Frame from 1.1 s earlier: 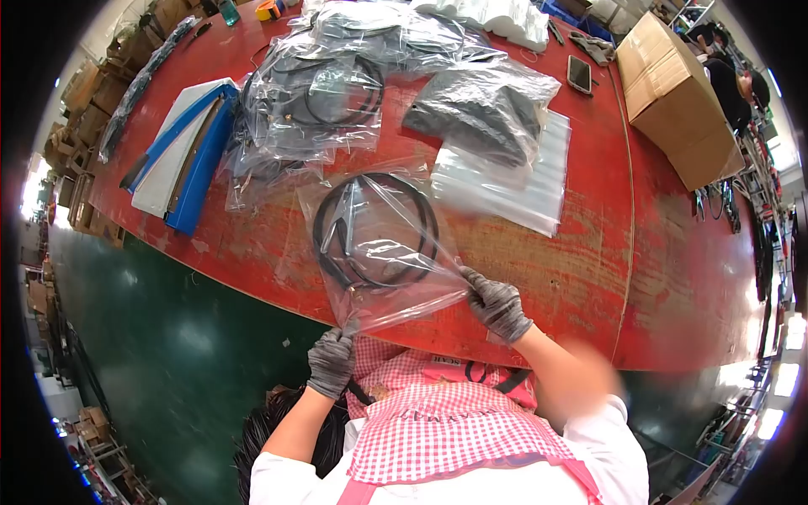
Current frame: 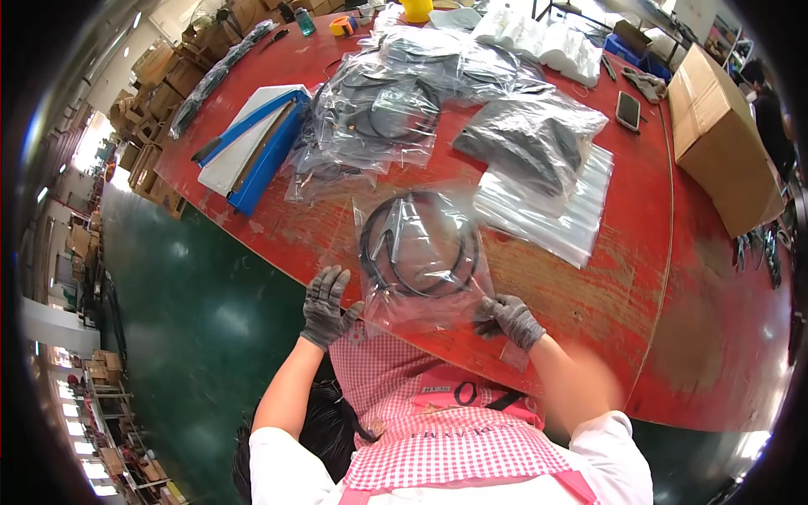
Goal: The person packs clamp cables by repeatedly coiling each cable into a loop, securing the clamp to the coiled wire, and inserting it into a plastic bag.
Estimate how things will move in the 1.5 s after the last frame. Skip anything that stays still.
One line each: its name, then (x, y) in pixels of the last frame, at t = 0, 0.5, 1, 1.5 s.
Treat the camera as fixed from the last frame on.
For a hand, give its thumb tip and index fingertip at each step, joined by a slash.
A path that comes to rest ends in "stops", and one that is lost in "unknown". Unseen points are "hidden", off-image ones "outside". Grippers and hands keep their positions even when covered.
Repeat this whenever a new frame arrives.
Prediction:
clear plastic bag with coiled black clamp cable: (420, 252) (430, 257) (443, 262) (237, 151)
left hand: (359, 302)/(345, 274) (336, 280)/(330, 248) (338, 278)/(340, 259) (221, 279)/(227, 280)
right hand: (485, 297)/(479, 310) (478, 301)/(484, 310) (478, 293)/(484, 300) (241, 139)/(247, 143)

